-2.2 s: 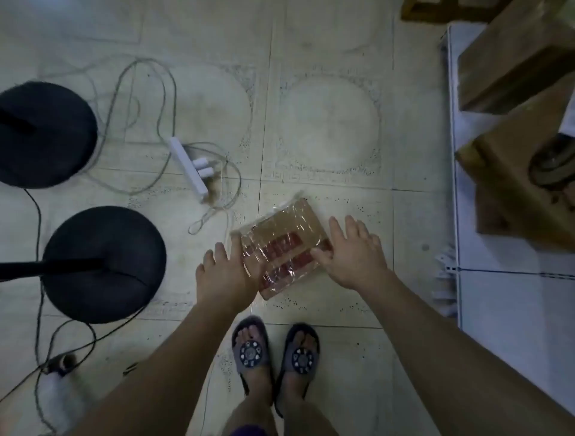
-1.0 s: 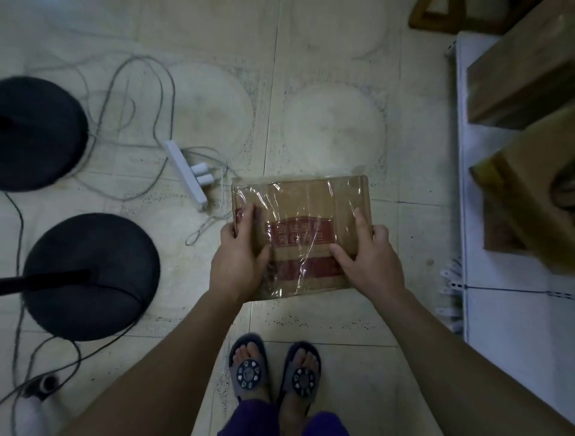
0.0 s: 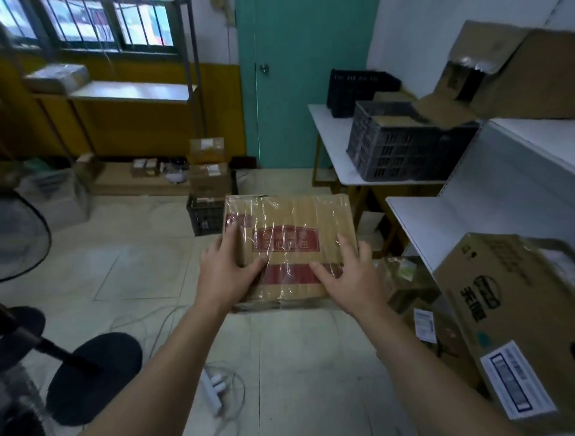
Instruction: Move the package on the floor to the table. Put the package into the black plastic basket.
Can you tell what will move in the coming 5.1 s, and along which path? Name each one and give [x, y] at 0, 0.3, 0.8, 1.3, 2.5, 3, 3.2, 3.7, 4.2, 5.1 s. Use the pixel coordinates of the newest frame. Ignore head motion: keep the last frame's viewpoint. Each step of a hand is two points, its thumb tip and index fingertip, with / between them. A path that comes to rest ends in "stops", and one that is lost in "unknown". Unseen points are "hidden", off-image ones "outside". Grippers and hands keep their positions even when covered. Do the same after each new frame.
taped cardboard box with red print: [287, 249] [307, 198] [313, 145] [298, 107] [316, 85] [336, 89] [343, 93] [352, 105] [350, 119] [353, 107]
left hand: [267, 256]/[236, 220] [291, 203]/[262, 177] [297, 151]/[272, 127] [285, 110]/[268, 95] [308, 86]/[306, 78] [329, 88]/[332, 83] [336, 90]/[341, 86] [346, 102]/[353, 100] [342, 114]/[353, 114] [353, 103]/[356, 115]
right hand: [312, 263]/[342, 233] [329, 210]/[355, 187] [331, 153]/[352, 136] [312, 114]/[330, 104] [323, 92]/[339, 88] [338, 95]/[355, 93] [343, 99]/[359, 99] [350, 108]/[364, 110] [348, 120]/[361, 127] [355, 103]/[356, 106]

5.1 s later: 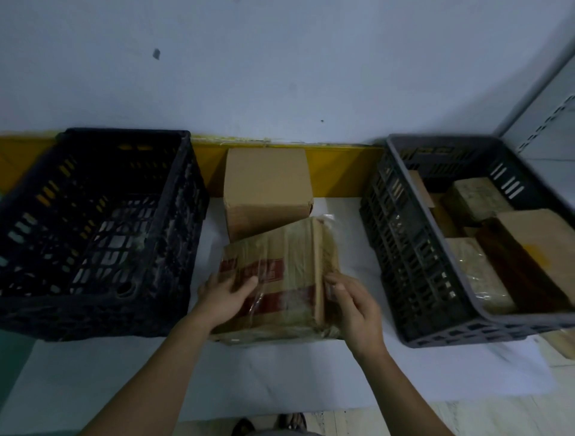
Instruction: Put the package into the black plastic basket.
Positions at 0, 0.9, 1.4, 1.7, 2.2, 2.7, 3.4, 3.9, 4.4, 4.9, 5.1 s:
taped cardboard box with red print: [279, 281] [289, 272] [262, 273] [260, 276] [284, 291] [286, 300] [291, 316] [292, 319] [281, 321] [279, 312] [289, 294]
left hand: [256, 274]/[241, 269] [270, 264]/[275, 273] [260, 262]/[218, 249] [242, 262]/[214, 245] [254, 304]/[227, 277] [247, 302]/[216, 286] [268, 303]/[257, 278] [279, 324]/[236, 290] [247, 298]/[218, 287] [259, 324]/[237, 292] [251, 302]/[235, 277]
right hand: [337, 286]/[327, 282] [306, 284]/[322, 262] [285, 306]/[289, 278] [286, 311]/[312, 291] [313, 308]/[328, 293] [318, 313]/[331, 313] [314, 326]/[343, 316] [315, 312]/[339, 281] [315, 301]/[339, 296] [306, 311]/[319, 278] [319, 302]/[334, 267]

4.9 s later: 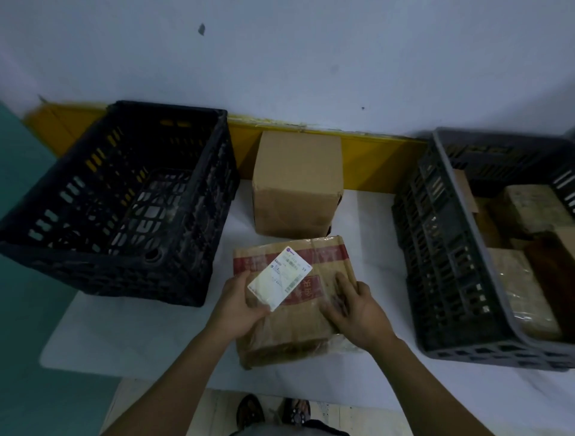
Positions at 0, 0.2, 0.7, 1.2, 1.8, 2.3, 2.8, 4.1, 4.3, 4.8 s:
taped cardboard box with red print: [295, 299] [306, 283] [316, 200] [145, 77] [122, 123] [154, 145] [154, 175] stops
left hand: [274, 308]/[257, 274] [269, 285]/[256, 259] [270, 223]/[243, 175] [106, 111]/[47, 37] [104, 173]/[95, 115] [128, 184]/[128, 143] [147, 199]/[142, 164] [281, 197]/[270, 179] [286, 191]/[272, 180] [280, 175]/[273, 192]
right hand: [322, 303]/[339, 272] [337, 295]/[357, 263] [343, 248]/[383, 198] [166, 165]/[227, 86] [128, 165]/[165, 109] [158, 187]/[192, 145] [164, 185]/[196, 155] [310, 205]/[327, 187] [314, 202]/[329, 188] [303, 204]/[308, 190]

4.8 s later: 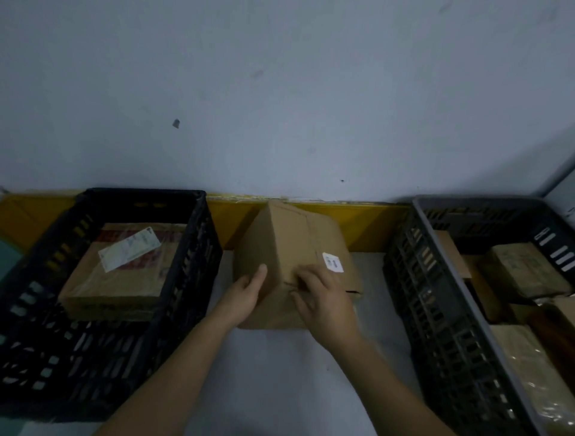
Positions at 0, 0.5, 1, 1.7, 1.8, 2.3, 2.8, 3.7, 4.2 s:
plain cube-shaped cardboard box: [295, 264] [295, 274] [301, 280] [297, 274] [295, 276] [286, 279] [303, 287] [293, 300] [287, 303]
left hand: [265, 262]/[258, 272] [262, 289]/[248, 266] [279, 297]/[254, 264] [264, 277]/[262, 272] [251, 277]/[254, 272] [250, 292]/[240, 281] [318, 329]/[285, 285] [269, 302]/[240, 273] [275, 324]/[245, 283]
right hand: [292, 293]/[296, 274] [314, 295]/[328, 279] [330, 294]/[340, 305] [315, 299]/[327, 286] [318, 302]/[344, 284] [306, 309]/[333, 281] [331, 295]/[350, 273] [312, 306]/[335, 275] [305, 324]/[332, 286]

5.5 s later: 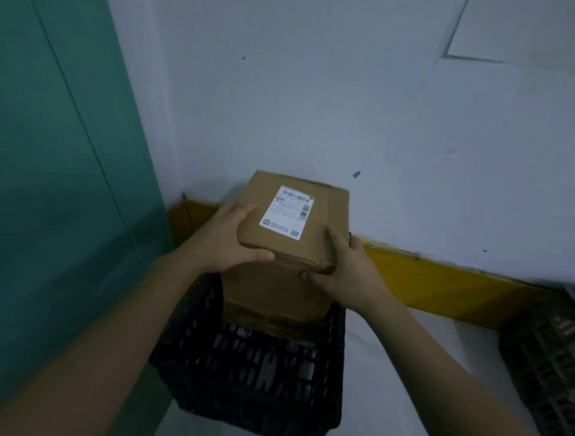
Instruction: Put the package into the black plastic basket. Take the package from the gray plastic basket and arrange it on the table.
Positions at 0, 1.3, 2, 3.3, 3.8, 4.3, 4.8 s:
plain cube-shaped cardboard box: [289, 232] [276, 235] stops
left hand: [277, 257]/[257, 203] [341, 256]/[328, 212] outside outside outside outside outside
right hand: [303, 275]/[330, 223] [360, 269]/[382, 241] outside outside outside outside outside

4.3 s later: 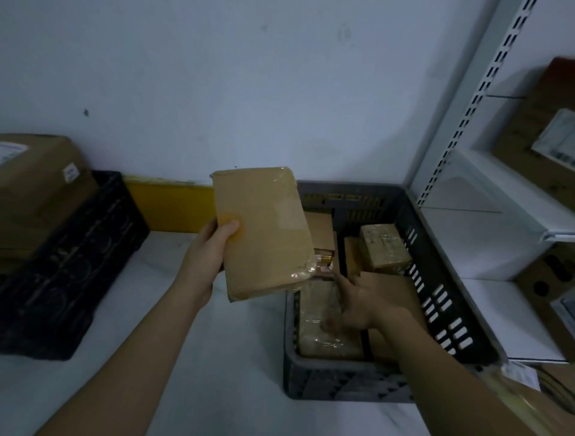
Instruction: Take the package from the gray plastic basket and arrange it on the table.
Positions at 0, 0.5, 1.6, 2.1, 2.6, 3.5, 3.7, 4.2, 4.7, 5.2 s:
brown package with orange patch: [262, 232] [260, 238] [180, 233] [112, 248] [150, 246] [156, 237] [151, 240] stops
small package wrapped in shiny tape: [327, 319] [329, 316] [255, 226] [167, 242] [198, 243] stops
left hand: [236, 221]/[236, 214] [232, 228]/[232, 225] [154, 223]/[164, 226] [89, 237]/[100, 238] [128, 238]/[129, 241] [162, 239]/[153, 229] [171, 231]/[162, 216] [259, 222]/[255, 199] [339, 253]/[332, 225] [337, 300]/[334, 266]
right hand: [318, 327]/[334, 267] [338, 316]/[346, 277] [281, 194]/[287, 188] [184, 242]/[205, 219] [208, 241]/[228, 228] [193, 244]/[217, 231] [198, 237]/[221, 225] [273, 228]/[299, 212] [372, 305]/[385, 269] [377, 326]/[377, 275]

